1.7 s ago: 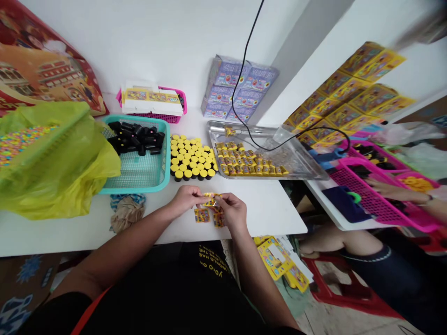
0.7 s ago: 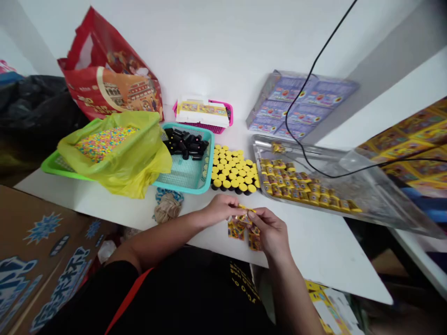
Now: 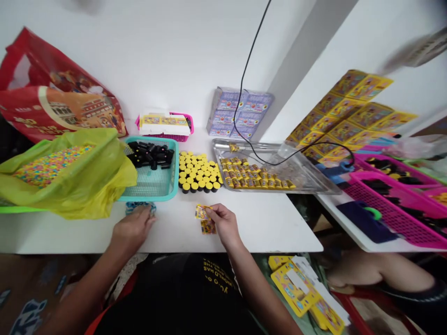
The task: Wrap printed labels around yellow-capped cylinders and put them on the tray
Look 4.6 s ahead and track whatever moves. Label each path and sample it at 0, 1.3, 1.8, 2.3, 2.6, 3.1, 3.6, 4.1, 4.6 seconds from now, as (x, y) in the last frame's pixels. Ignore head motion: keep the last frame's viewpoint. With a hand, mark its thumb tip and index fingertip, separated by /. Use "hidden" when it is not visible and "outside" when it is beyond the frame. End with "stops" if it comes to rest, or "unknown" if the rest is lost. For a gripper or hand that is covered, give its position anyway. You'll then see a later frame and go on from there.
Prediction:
yellow-capped black cylinder: hidden (215, 191) (200, 213) (197, 214) (196, 214) (198, 215) (199, 214) (199, 209) (200, 210)
yellow printed label sleeve: (201, 211) (190, 215) (192, 217) (191, 218) (192, 221) (192, 225) (194, 225) (191, 221) (192, 219)
right hand: (206, 207)/(208, 213) (212, 190)/(217, 190) (200, 206)/(208, 205) (197, 206)/(205, 207) (196, 207)/(203, 208) (195, 209)/(203, 210) (198, 209)/(205, 209) (203, 204)/(210, 207) (206, 206)/(210, 207)

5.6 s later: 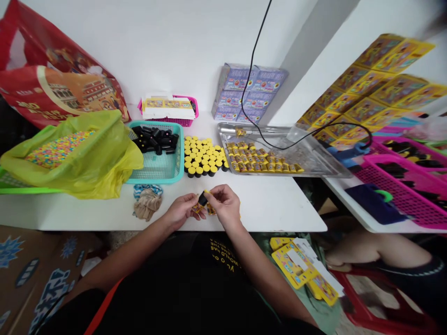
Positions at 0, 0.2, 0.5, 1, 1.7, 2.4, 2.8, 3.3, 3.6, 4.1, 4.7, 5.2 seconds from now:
yellow-capped black cylinder: (204, 198) (205, 198) (201, 198) (199, 199) (201, 202) (210, 196) (209, 194) (205, 196) (208, 192) (214, 193) (213, 195) (213, 197)
yellow printed label sleeve: (198, 207) (200, 204) (197, 202) (195, 202) (198, 202) (209, 192) (209, 191) (205, 193) (208, 189) (214, 191) stops
left hand: (201, 196)/(201, 203) (203, 196)/(203, 202) (202, 193)/(200, 198) (204, 193)/(199, 197) (202, 189)/(204, 203) (209, 186)/(211, 191) (208, 184)/(213, 192) (206, 192)/(209, 192) (206, 190)/(211, 188) (212, 187)/(216, 192) (212, 188)/(215, 192) (213, 190)/(215, 197)
right hand: (205, 192)/(212, 194) (206, 192)/(212, 195) (204, 197)/(209, 199) (199, 205)/(205, 206) (204, 208)/(204, 199) (210, 205)/(210, 194) (210, 202)/(209, 191) (206, 202)/(206, 194) (205, 199)/(206, 189) (215, 199)/(213, 190) (214, 200)/(212, 193) (215, 201)/(213, 196)

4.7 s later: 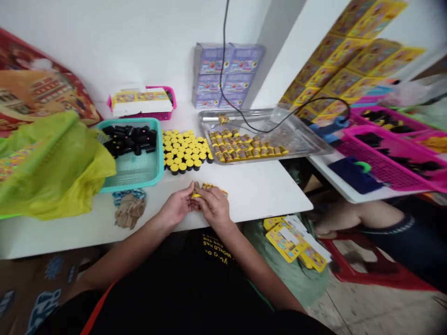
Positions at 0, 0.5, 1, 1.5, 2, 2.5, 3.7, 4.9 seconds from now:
yellow-capped black cylinder: (196, 193) (195, 195) (194, 196) (197, 196) (227, 164) (221, 159) stops
yellow printed label sleeve: (196, 190) (195, 191) (193, 193) (195, 196) (231, 164) (225, 158) stops
yellow printed label sleeve: hidden hidden hidden hidden hidden hidden (211, 195) (200, 189)
left hand: (195, 185)/(198, 189) (195, 188)/(199, 193) (195, 187)/(195, 194) (200, 188)/(195, 196) (196, 186)/(198, 193) (200, 193)/(194, 198) (199, 200)/(192, 198) (201, 189)/(196, 195)
right hand: (197, 198)/(194, 190) (198, 198)/(196, 194) (199, 195)/(198, 194) (195, 200)/(196, 195) (221, 166)/(228, 164) (227, 166)/(230, 168) (218, 193)/(220, 197) (206, 182)/(208, 185)

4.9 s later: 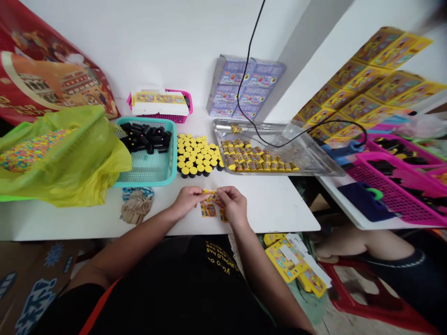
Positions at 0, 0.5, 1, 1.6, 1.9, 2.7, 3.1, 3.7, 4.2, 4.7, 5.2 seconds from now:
yellow-capped black cylinder: hidden (211, 172) (219, 201) (218, 208) (219, 202) (216, 197) (213, 194) (212, 194) (212, 197) (213, 195) (209, 198)
left hand: (212, 194)/(205, 200) (207, 192)/(199, 195) (207, 194)/(203, 197) (210, 201)/(202, 201) (212, 207)/(206, 203) (212, 207)/(208, 202) (212, 202)/(206, 200) (210, 195)/(207, 198) (210, 196)/(208, 201) (212, 198)/(208, 201) (210, 194)/(208, 203)
right hand: (217, 188)/(218, 191) (205, 173)/(208, 167) (211, 194)/(212, 190) (211, 204)/(210, 203) (217, 196)/(216, 195) (214, 190)/(216, 190) (210, 192)/(214, 187) (211, 190)/(215, 191) (214, 194)/(216, 194) (213, 193)/(217, 194) (209, 200)/(208, 194)

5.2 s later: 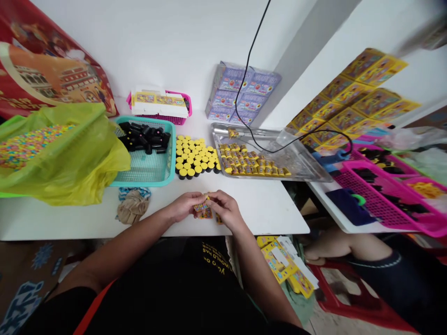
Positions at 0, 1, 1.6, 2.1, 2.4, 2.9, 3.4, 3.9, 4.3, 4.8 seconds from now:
yellow-capped black cylinder: (207, 200) (203, 198) stops
yellow printed label sleeve: (205, 203) (199, 195) (201, 193) stops
left hand: (208, 196)/(206, 204) (202, 188)/(203, 193) (202, 186)/(205, 193) (202, 188)/(203, 194) (202, 188)/(206, 192) (203, 189)/(205, 194) (202, 188)/(202, 193) (202, 188)/(204, 191) (204, 191)/(204, 194) (204, 190)/(202, 187)
right hand: (207, 202)/(206, 196) (200, 204)/(203, 190) (201, 203)/(202, 192) (204, 203)/(201, 195) (202, 201)/(204, 191) (205, 200)/(203, 194) (203, 199)/(200, 192) (202, 199)/(201, 191) (202, 198)/(199, 194) (198, 200)/(200, 192)

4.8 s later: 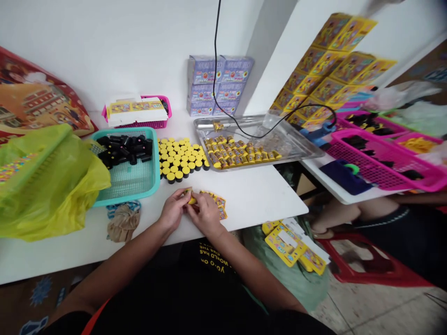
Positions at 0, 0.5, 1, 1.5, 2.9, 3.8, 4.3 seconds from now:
yellow-capped black cylinder: (191, 198) (197, 195) (222, 166) stops
yellow printed label sleeve: (189, 195) (194, 194) (225, 165) stops
yellow-capped black cylinder: hidden hidden hidden hidden (205, 196) (190, 213) (196, 213)
yellow printed label sleeve: hidden hidden (203, 198) (203, 200) (189, 195) (188, 203) (193, 202)
left hand: (192, 193)/(192, 189) (186, 187)/(191, 189) (197, 200)/(192, 204) (197, 205)/(194, 207) (192, 193)/(186, 200) (138, 217)/(137, 209) (187, 206)/(188, 204)
right hand: (189, 204)/(190, 195) (198, 198)/(200, 191) (221, 167)/(226, 165) (209, 197)/(210, 198) (202, 190)/(209, 190) (187, 203)/(190, 208) (194, 204)/(194, 207)

